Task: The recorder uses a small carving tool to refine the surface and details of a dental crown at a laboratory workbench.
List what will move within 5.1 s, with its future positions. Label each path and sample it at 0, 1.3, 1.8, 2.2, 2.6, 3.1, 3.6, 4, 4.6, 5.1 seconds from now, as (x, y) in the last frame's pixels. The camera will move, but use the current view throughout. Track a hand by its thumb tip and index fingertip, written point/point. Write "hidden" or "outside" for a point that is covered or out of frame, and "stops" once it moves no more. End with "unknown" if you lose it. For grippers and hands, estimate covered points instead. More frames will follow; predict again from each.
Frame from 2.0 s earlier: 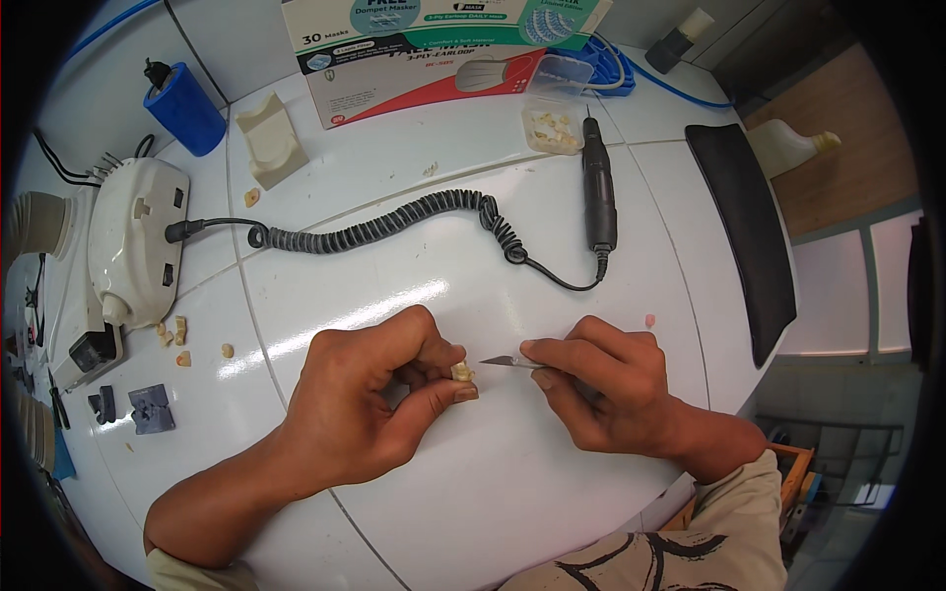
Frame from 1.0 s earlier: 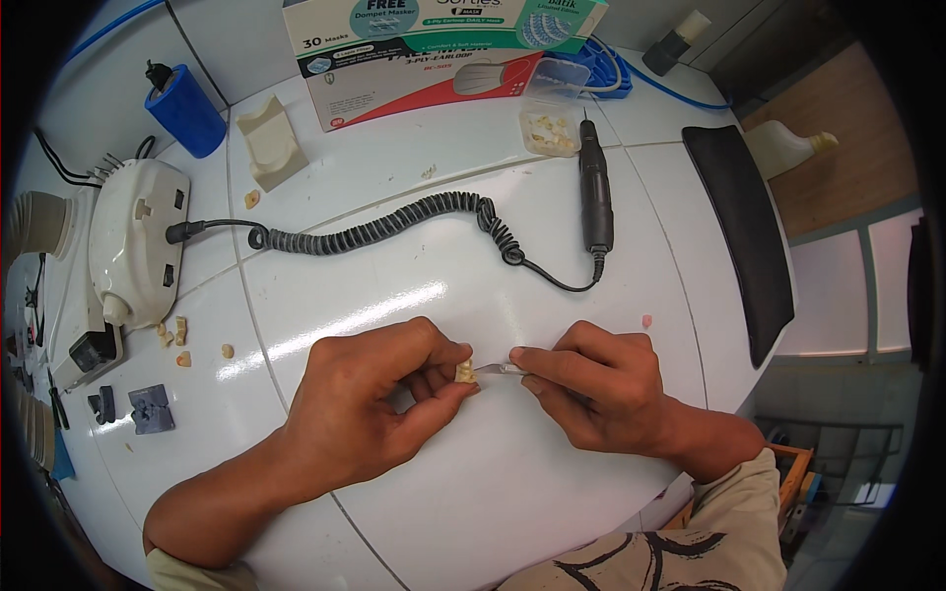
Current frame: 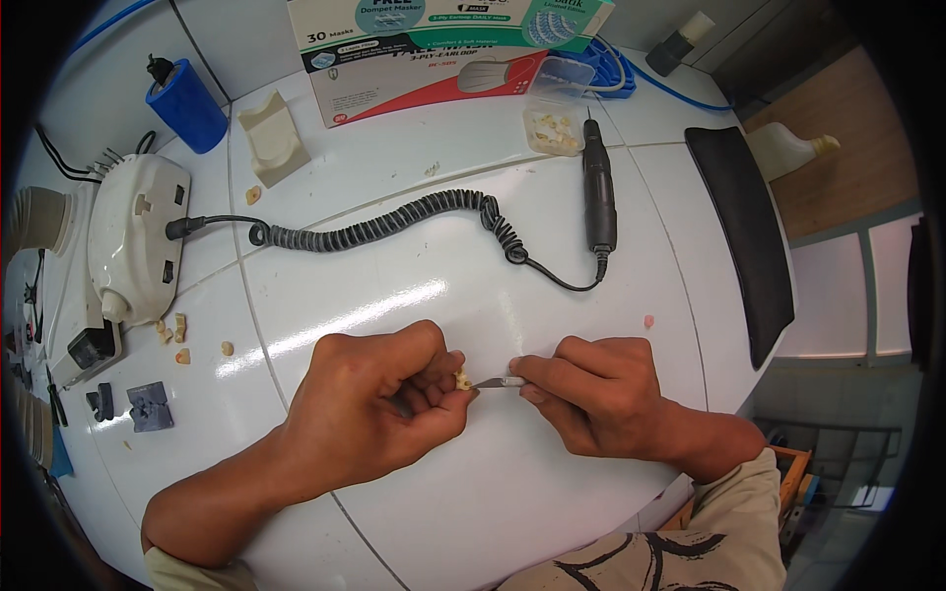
small ivory dental crown: (463, 380) (460, 377) (460, 377) (460, 378) (462, 378) (463, 372) (463, 375) (460, 377) (471, 369) (470, 345)
metal carving scalpel: (514, 381) (509, 381) (509, 380) (508, 377) (512, 370) (527, 370) (521, 375) (518, 372) (599, 333) (525, 315)
left hand: (460, 395)/(437, 384) (457, 392)/(433, 385) (455, 390)/(432, 384) (455, 391)/(431, 386) (457, 393)/(434, 385) (455, 385)/(447, 371) (460, 386)/(443, 377) (459, 388)/(437, 380) (477, 388)/(449, 368) (476, 362)/(442, 349)
right hand: (522, 391)/(522, 371) (521, 390)/(521, 374) (513, 391)/(521, 377) (513, 391)/(520, 377) (527, 383)/(526, 367) (530, 378)/(533, 362) (521, 386)/(527, 365) (520, 387)/(525, 362) (553, 353)/(555, 352) (485, 341)/(490, 352)

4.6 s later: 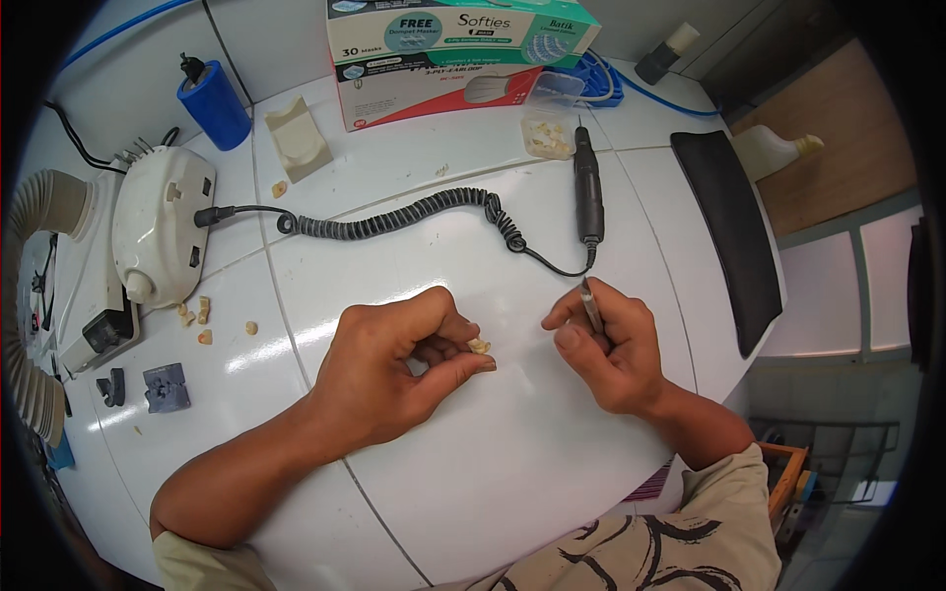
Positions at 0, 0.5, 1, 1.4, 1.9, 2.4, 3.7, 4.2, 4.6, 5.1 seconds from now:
small ivory dental crown: (479, 346) (478, 324) (479, 338) (479, 326) (480, 326) (479, 337) (485, 338) (490, 339) (474, 320) (458, 300)
metal carving scalpel: (593, 313) (527, 296) (514, 314) (532, 300) (528, 306) (524, 310) (525, 309) (544, 292) (601, 269) (592, 273)
left hand: (484, 364)/(460, 345) (484, 340)/(453, 328) (487, 348)/(460, 340) (472, 336)/(460, 331) (487, 340)/(455, 333) (488, 346)/(456, 341) (482, 345)/(458, 345) (485, 348)/(462, 346) (470, 331)/(460, 318) (459, 308)/(461, 288)
right hand: (552, 331)/(554, 332) (492, 319)/(496, 332) (494, 325)/(506, 335) (506, 316)/(506, 330) (496, 334)/(502, 339) (496, 332)/(503, 343) (496, 323)/(506, 345) (520, 295)/(509, 333) (605, 228)/(572, 301) (602, 224)/(518, 280)

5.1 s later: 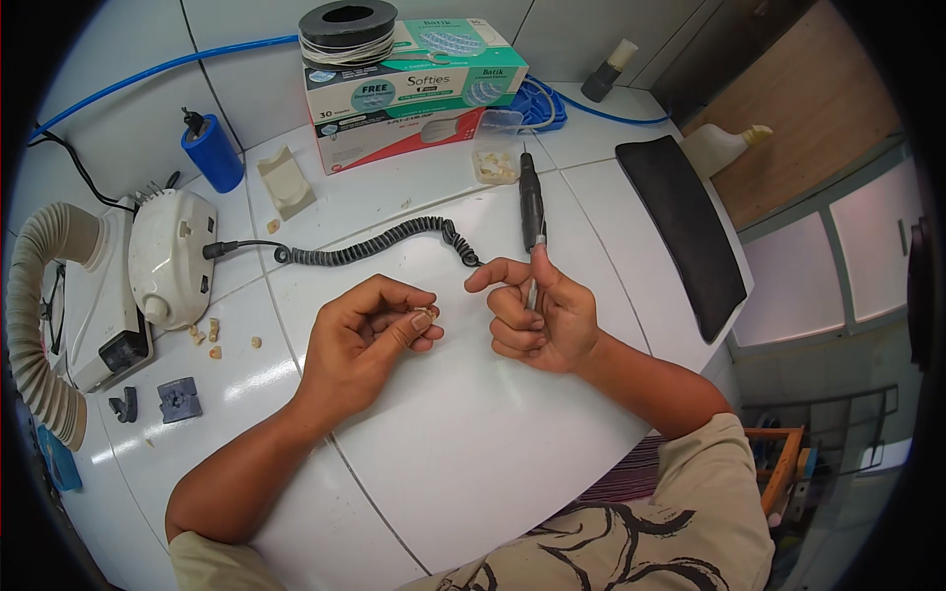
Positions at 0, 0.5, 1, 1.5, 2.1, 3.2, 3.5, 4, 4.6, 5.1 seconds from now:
small ivory dental crown: (424, 310) (429, 318) (423, 330) (441, 337) (443, 330) (414, 324) (421, 326) (422, 332) (423, 339) (422, 345)
metal carving scalpel: (535, 278) (509, 299) (501, 334) (491, 344) (492, 296) (493, 324) (491, 329) (487, 338) (469, 348) (466, 346)
left hand: (425, 317)/(426, 300) (428, 342)/(436, 304) (421, 347)/(433, 313) (421, 353)/(428, 331) (437, 351)/(446, 315) (418, 335)/(419, 316) (420, 339)/(432, 309) (420, 340)/(426, 320) (415, 344)/(419, 335) (410, 343)/(410, 342)
right hand: (542, 236)/(472, 290) (512, 301)/(488, 300) (496, 342)/(490, 327) (494, 352)/(483, 336) (501, 302)/(504, 310) (494, 328)/(501, 323) (491, 337)/(493, 328) (487, 347)/(491, 335) (484, 361)/(483, 343) (482, 358)/(480, 342)

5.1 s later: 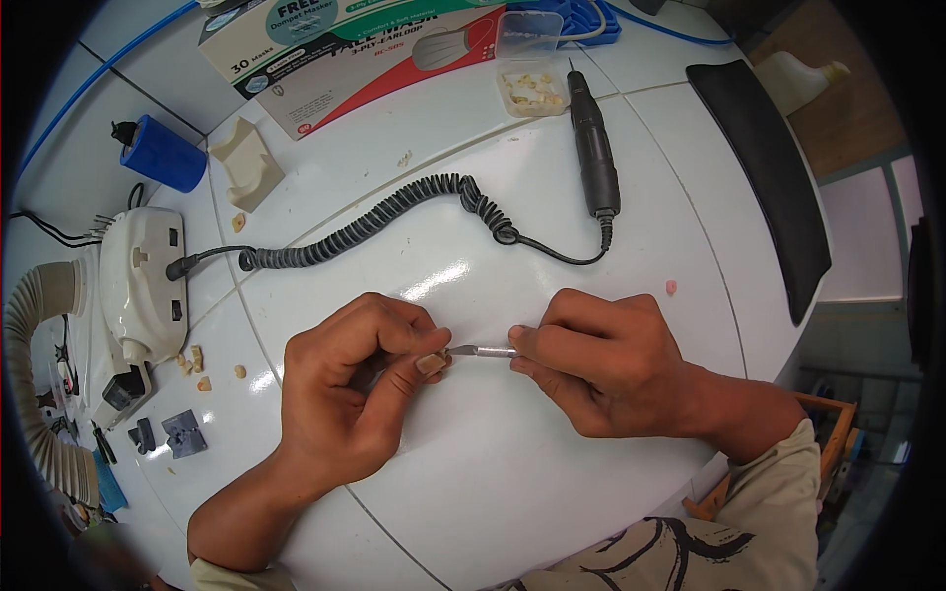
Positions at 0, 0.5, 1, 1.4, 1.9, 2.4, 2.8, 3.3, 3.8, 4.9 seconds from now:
small ivory dental crown: (445, 359) (444, 360) (445, 364) (444, 356) (429, 322) (430, 320) (444, 334) (450, 335) (452, 336) (459, 348)
metal carving scalpel: (507, 352) (505, 353) (505, 356) (507, 352) (535, 332) (537, 332) (536, 331) (541, 331) (536, 341) (528, 346)
left hand: (429, 356)/(427, 357) (430, 359)/(426, 363) (428, 356)/(430, 359) (427, 353)/(434, 354) (425, 332)/(429, 304) (440, 344)/(434, 298) (445, 350)/(437, 319) (451, 352)/(442, 315) (451, 350)/(450, 317) (464, 366)/(455, 330)
right hand: (530, 364)/(525, 347) (530, 365)/(527, 348) (527, 366)/(526, 347) (528, 362)/(527, 347) (538, 340)/(550, 343) (538, 341)/(552, 341) (541, 340)/(548, 340) (543, 339)/(552, 336) (539, 348)/(539, 336) (533, 359)/(534, 346)

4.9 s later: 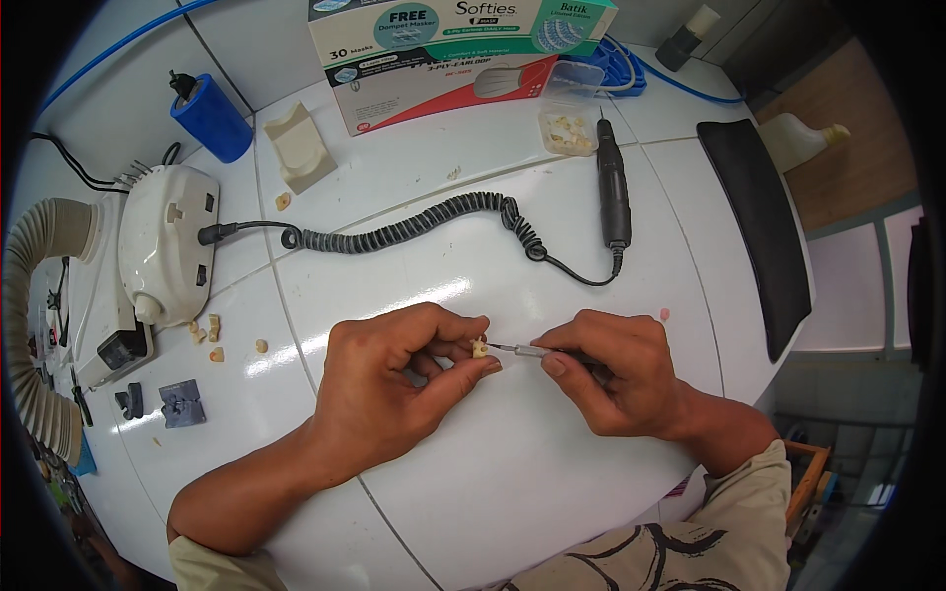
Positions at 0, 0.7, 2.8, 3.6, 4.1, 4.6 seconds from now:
metal carving scalpel: (541, 352) (532, 359) (522, 362) stops
left hand: (483, 365)/(479, 331) (487, 371)/(477, 344) stops

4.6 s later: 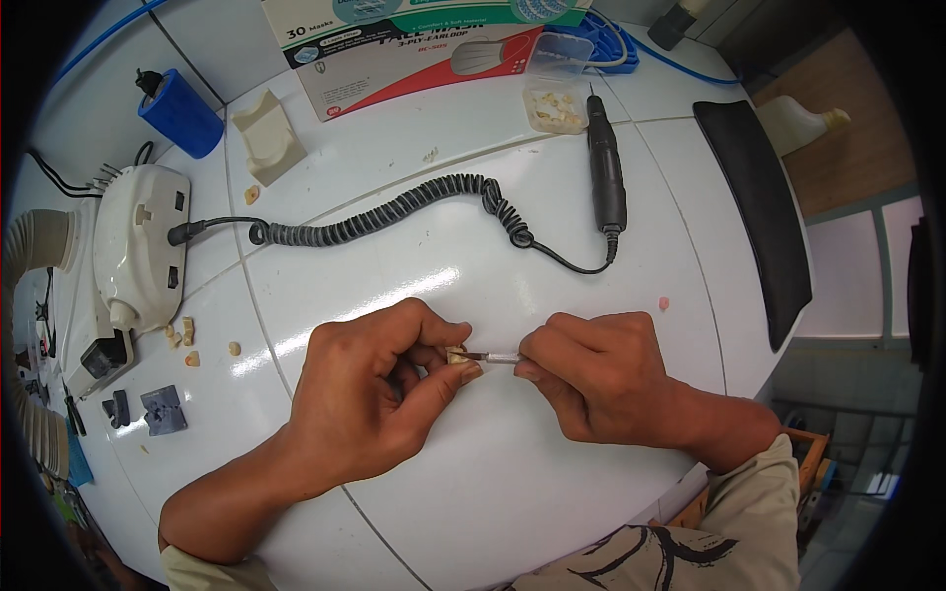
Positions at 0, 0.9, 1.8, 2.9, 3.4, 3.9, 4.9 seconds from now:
small ivory dental crown: (457, 355) (457, 354) (459, 356) (455, 323) (454, 324) (452, 324) (475, 363)
metal carving scalpel: (508, 358) (509, 359) (511, 356) (535, 320) (536, 334) (537, 333) (530, 358)
left hand: (466, 369)/(455, 345) (466, 369)/(453, 347) (465, 370)/(453, 349) (453, 338)/(446, 317) (462, 342)/(443, 318) (463, 343)/(442, 320) (476, 379)/(464, 351)
right hand: (517, 368)/(541, 362) (516, 368)/(539, 364) (517, 366)/(542, 364) (540, 328)/(550, 337) (538, 341)/(550, 347) (539, 341)/(549, 346) (531, 368)/(553, 360)

